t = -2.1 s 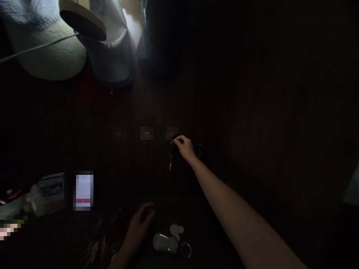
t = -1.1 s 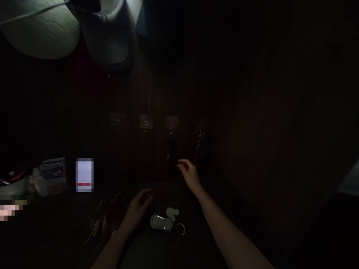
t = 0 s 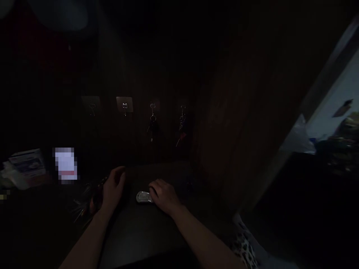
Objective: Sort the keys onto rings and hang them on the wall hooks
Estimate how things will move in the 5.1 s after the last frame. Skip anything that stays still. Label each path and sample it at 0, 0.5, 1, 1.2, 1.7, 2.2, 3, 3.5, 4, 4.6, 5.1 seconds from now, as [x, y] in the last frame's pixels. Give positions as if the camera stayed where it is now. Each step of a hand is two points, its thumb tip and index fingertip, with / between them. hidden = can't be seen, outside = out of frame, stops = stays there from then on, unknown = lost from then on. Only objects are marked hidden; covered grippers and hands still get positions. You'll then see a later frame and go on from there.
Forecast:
silver key with red cord and rings: [93, 202] [95, 207] [97, 214] [95, 215] [94, 216] [94, 225] [103, 223] [94, 218] stops
left hand: [125, 173]/[125, 168] [114, 175]/[113, 167] [89, 193]/[93, 184] [83, 194]/[89, 185] [99, 194]/[100, 186] [109, 194]/[113, 187] [105, 190]/[107, 187] [103, 190]/[106, 186] [134, 186]/[140, 181] [149, 182]/[151, 179] [149, 177]/[151, 177]
right hand: [151, 189]/[149, 189] [155, 183]/[149, 174] [163, 177]/[163, 165] [162, 178]/[160, 167] [162, 179]/[159, 170] [165, 177]/[161, 170] [180, 174]/[177, 175] [157, 189]/[152, 187] [161, 184]/[152, 181] [165, 184]/[157, 180] [165, 182]/[158, 177]

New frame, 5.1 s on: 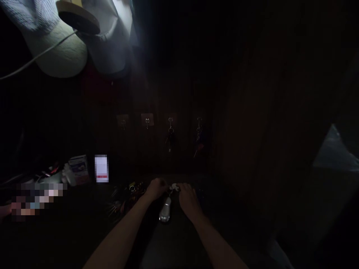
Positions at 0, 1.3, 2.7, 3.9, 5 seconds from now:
silver car-shaped fob keychain: [166, 207] [181, 190] [170, 141] stops
left hand: [167, 186]/[169, 187] [179, 172]/[178, 171] [169, 125]/[170, 126] [165, 154]/[167, 151] [116, 189]/[121, 184]
right hand: [182, 193]/[175, 187] [182, 183]/[181, 177] [183, 183]/[182, 173] [181, 183]/[179, 176] [177, 185]/[175, 179]

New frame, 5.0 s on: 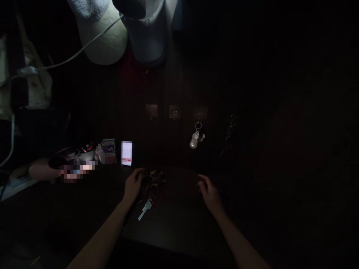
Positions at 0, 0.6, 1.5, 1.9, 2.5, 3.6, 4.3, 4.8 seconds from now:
silver key with red cord and rings: [150, 199] [149, 198] [168, 197] [173, 196] [181, 197] stops
left hand: [142, 174]/[145, 170] [135, 178]/[140, 172] [145, 179]/[147, 173] [155, 172]/[157, 170] [163, 174]/[163, 174] [177, 175]/[177, 176] [177, 175]/[178, 172] [177, 174]/[174, 174]
right hand: [200, 182]/[198, 176] [164, 189]/[158, 178] [181, 186]/[178, 185] [189, 179]/[185, 182] [188, 177]/[185, 183] [184, 178]/[183, 175] [189, 175]/[185, 174] [180, 181]/[179, 176]

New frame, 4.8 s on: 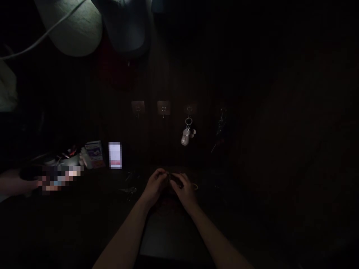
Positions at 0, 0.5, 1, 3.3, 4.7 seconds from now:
small dark key on a ring: [169, 179] [170, 179] [172, 178] [163, 121] [162, 123]
left hand: [168, 174]/[165, 174] [169, 176]/[168, 173] [169, 176]/[171, 170] [164, 119]/[164, 115] [129, 171]/[132, 165]
right hand: [172, 181]/[170, 176] [171, 182]/[172, 178] [175, 180]/[173, 178] stops

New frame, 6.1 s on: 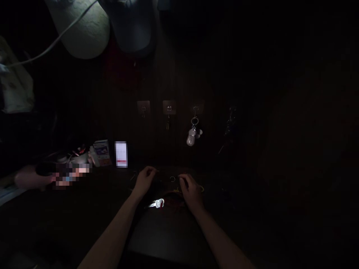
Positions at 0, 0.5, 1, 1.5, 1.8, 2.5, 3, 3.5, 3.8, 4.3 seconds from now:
left hand: [156, 171]/[157, 172] [167, 173]/[167, 175] [169, 175]/[168, 178] [169, 175]/[170, 177] [171, 177]/[172, 176] [169, 175]/[169, 172] [168, 174]/[168, 171] [170, 176]/[171, 173] [171, 177]/[172, 176] [171, 168]/[170, 169]
right hand: [182, 179]/[177, 179] [177, 181]/[175, 178] [179, 179]/[177, 182] [179, 180]/[178, 186] [183, 174]/[183, 184] [182, 176]/[181, 180] [174, 186]/[174, 179] [178, 178]/[178, 176] stops

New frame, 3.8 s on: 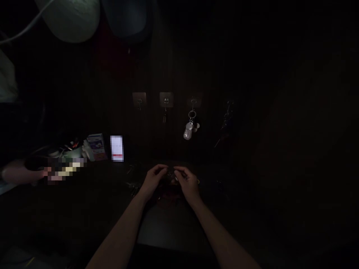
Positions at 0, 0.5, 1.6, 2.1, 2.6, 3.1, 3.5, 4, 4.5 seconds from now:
small dark key on a ring: [171, 174] [168, 170] [165, 113] [165, 116] [166, 117] hidden hidden hidden hidden
left hand: [168, 170]/[168, 169] [167, 161]/[166, 162] [163, 107]/[166, 106] [163, 114]/[165, 111] [165, 133]/[164, 127] [162, 165]/[167, 160] [153, 173]/[156, 169] [153, 171]/[153, 172] [155, 175]/[155, 173]

